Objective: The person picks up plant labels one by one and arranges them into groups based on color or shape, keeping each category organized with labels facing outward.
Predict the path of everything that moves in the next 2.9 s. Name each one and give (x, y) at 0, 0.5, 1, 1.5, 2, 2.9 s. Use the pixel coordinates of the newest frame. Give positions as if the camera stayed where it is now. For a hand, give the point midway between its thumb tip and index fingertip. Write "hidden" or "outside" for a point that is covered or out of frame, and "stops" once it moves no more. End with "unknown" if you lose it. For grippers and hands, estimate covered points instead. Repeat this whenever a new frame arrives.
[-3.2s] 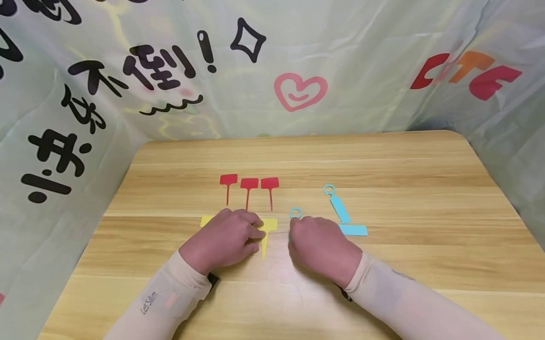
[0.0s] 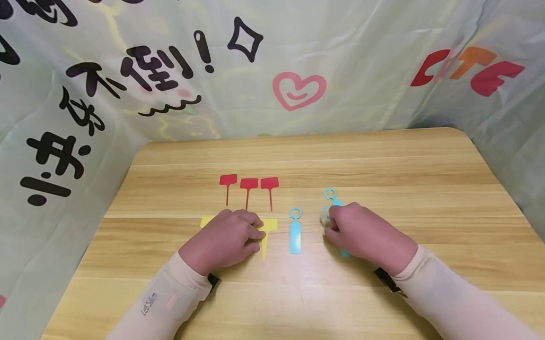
blue ring-top plant label: (336, 233) (320, 237) stops
right hand: (343, 231) (326, 234) (322, 230) (322, 231) (350, 217) (351, 218)

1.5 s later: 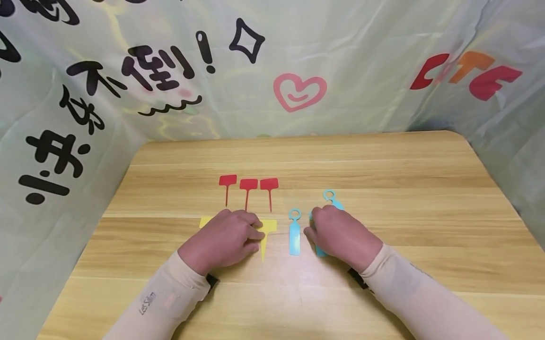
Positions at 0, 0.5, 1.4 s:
right hand: (321, 232) (350, 218) (351, 219)

